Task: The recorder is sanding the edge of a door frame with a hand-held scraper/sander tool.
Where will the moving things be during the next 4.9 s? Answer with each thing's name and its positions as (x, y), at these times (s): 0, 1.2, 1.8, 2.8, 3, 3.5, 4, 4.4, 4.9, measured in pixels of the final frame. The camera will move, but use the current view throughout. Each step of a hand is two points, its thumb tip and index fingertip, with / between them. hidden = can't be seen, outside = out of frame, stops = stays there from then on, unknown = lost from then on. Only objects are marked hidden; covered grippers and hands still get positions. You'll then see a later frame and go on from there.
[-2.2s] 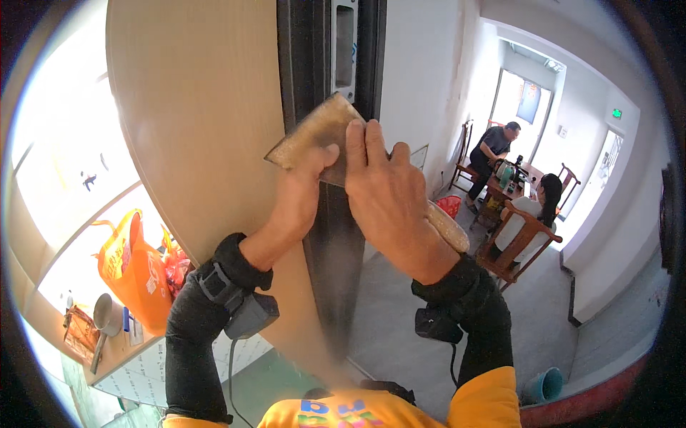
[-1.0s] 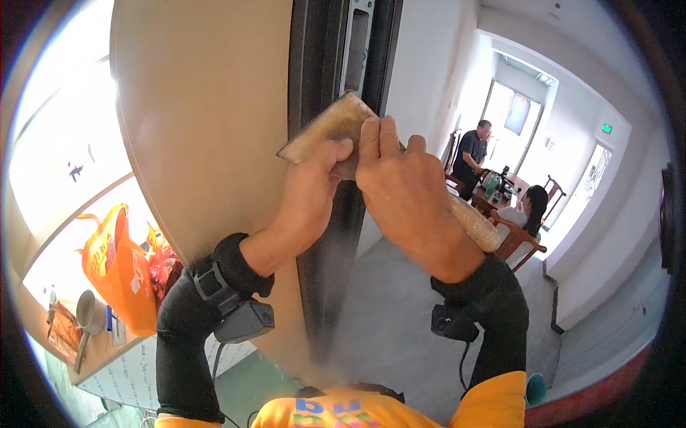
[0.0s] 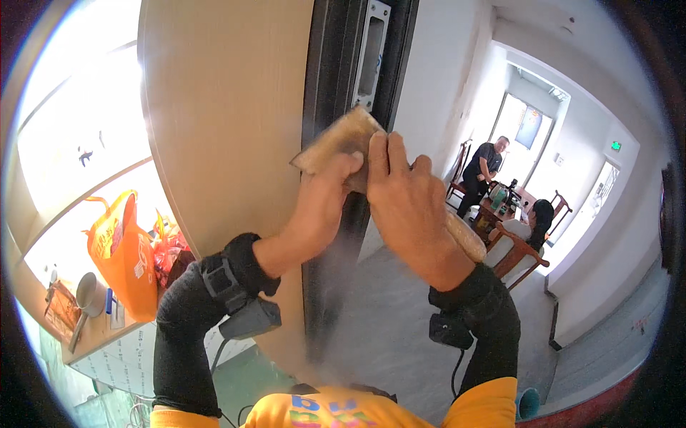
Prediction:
wide metal scraper with wooden handle: (356, 152) (348, 144) (351, 160) (366, 154) (379, 143) (371, 158) (345, 156) (353, 157) (361, 165)
left hand: (349, 160)/(356, 162) (338, 146)/(354, 146) (341, 151)/(350, 146) (348, 143)/(364, 132) (355, 135)/(369, 121) (352, 145)/(363, 134) (323, 142)/(329, 130) (332, 138)/(341, 129) (337, 145)/(341, 141)
right hand: (381, 180)/(387, 137) (369, 176)/(380, 137) (368, 193)/(373, 139) (407, 182)/(393, 123) (413, 174)/(399, 115) (399, 181)/(394, 126) (373, 192)/(376, 134) (379, 189)/(382, 134) (406, 210)/(395, 149)

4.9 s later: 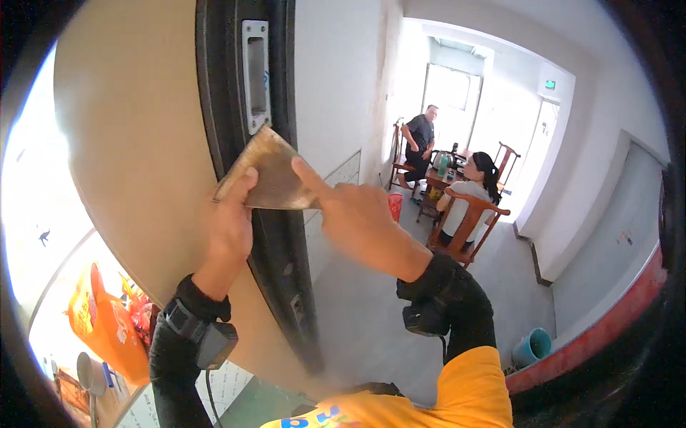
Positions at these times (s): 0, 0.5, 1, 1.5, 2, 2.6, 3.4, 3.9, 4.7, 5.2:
wide metal scraper with wooden handle: (274, 180) (273, 178) (272, 172) (390, 251) (370, 273) (346, 244) (339, 223) stops
left hand: (247, 168)/(253, 163) (247, 172)/(254, 161) (248, 164)/(256, 163) (306, 311)/(310, 303) (314, 324)/(323, 306) (233, 124)/(250, 110) (251, 121)/(256, 112) (249, 124)/(252, 109) (232, 139)/(249, 126) (243, 126)/(253, 115)
right hand: (330, 208)/(301, 155) (323, 210)/(304, 156) (323, 207)/(306, 154) (382, 273)/(388, 262) (363, 296)/(364, 298) (317, 249)/(304, 257) (312, 224)/(302, 219) (310, 225)/(304, 232) (310, 230)/(300, 234) (308, 231)/(301, 233)

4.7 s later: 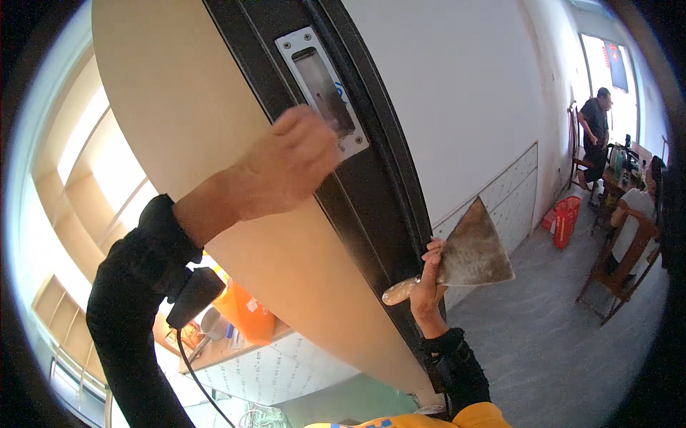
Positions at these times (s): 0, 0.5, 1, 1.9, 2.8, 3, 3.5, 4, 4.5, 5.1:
wide metal scraper with wooden handle: (469, 255) (471, 257) (473, 256) (475, 257) (492, 323) (511, 360) (550, 396) (630, 166) (518, 304) (508, 291)
left hand: (316, 166)/(330, 150) (323, 151)/(333, 138) (338, 150)/(338, 147) (320, 187)/(322, 166) unknown
right hand: (434, 256)/(425, 257) (433, 256)/(428, 256) (425, 260)/(426, 258) (435, 258)/(430, 248) (472, 329)/(465, 332) (488, 357)/(484, 360) (543, 386)/(536, 391) (602, 183)/(593, 203) (499, 323)/(501, 330) (478, 317)/(477, 323)

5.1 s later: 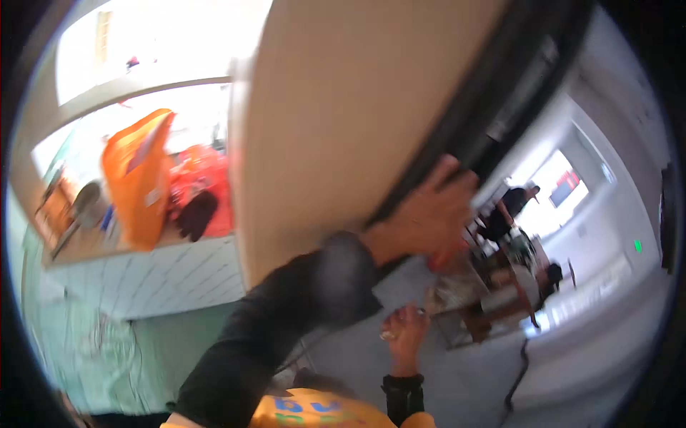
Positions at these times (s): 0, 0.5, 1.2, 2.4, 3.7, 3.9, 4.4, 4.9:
wide metal scraper with wooden handle: (446, 295) (447, 310) outside hidden outside outside hidden hidden
left hand: (454, 231)/(454, 216) (439, 206)/(431, 206) (433, 237)/(434, 229) (410, 250)/(421, 242) (430, 250)/(435, 224) (429, 255)/(437, 234) (388, 208)/(390, 198) (424, 258)/(417, 249)
right hand: (412, 307)/(408, 311) (404, 337)/(400, 340) outside outside outside outside outside outside

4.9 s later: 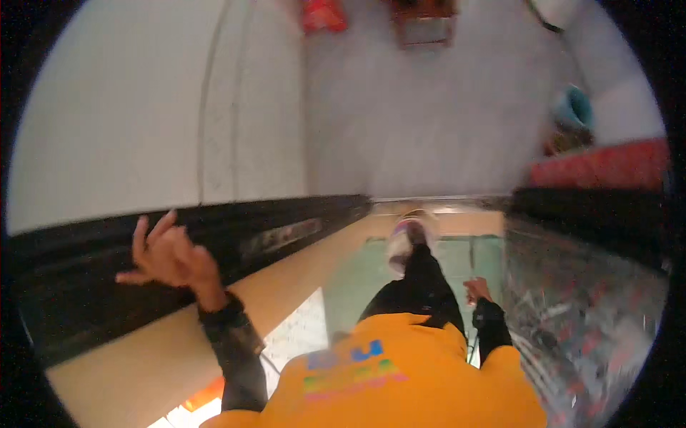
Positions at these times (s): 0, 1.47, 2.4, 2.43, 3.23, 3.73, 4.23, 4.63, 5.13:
wide metal scraper with wooden handle: hidden (400, 151) (320, 157) (319, 145) (192, 233) (213, 250) (270, 229) (212, 22) (190, 282)
left hand: (172, 232)/(171, 225) (191, 252)/(177, 245) (211, 233)/(209, 235) (207, 242)/(205, 243) (169, 320)/(167, 319) (187, 305)/(179, 306) (192, 304)/(194, 304) (195, 301)/(192, 303) (192, 329)/(179, 315)
right hand: (463, 283)/(465, 288) (413, 179)/(418, 183) (286, 202)/(281, 199) (285, 201)/(281, 199) (219, 265)/(238, 272) (219, 273)/(201, 238) (279, 252)/(267, 223) (226, 148)/(243, 120) (215, 320)/(212, 276)

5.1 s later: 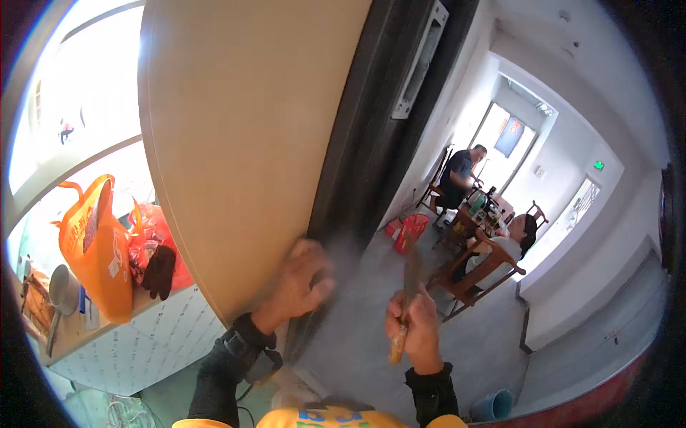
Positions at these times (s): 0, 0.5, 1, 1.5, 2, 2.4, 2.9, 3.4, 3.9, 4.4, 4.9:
wide metal scraper with wooden handle: (411, 278) (368, 206) (387, 176) (393, 160) (389, 168) (390, 165) (374, 180) (384, 173) (374, 171) (374, 172) (363, 160)
left hand: (332, 282)/(330, 267) (359, 202)/(362, 192) (375, 156)/(378, 171) (383, 143)/(385, 157) (376, 142)/(380, 151) (369, 146)/(375, 154) (358, 158)/(365, 165) (370, 153)/(378, 159) (364, 141)/(373, 147) (342, 153)/(351, 155) (328, 139)/(337, 138)
right hand: (411, 299)/(399, 287) (362, 252)/(394, 193) (418, 228)/(420, 153) (417, 208)/(420, 137) (418, 202)/(421, 135) (419, 203)/(423, 137) (400, 222)/(407, 154) (406, 218)/(413, 147) (399, 208)/(412, 140) (398, 211)/(413, 147) (386, 206)/(409, 147)

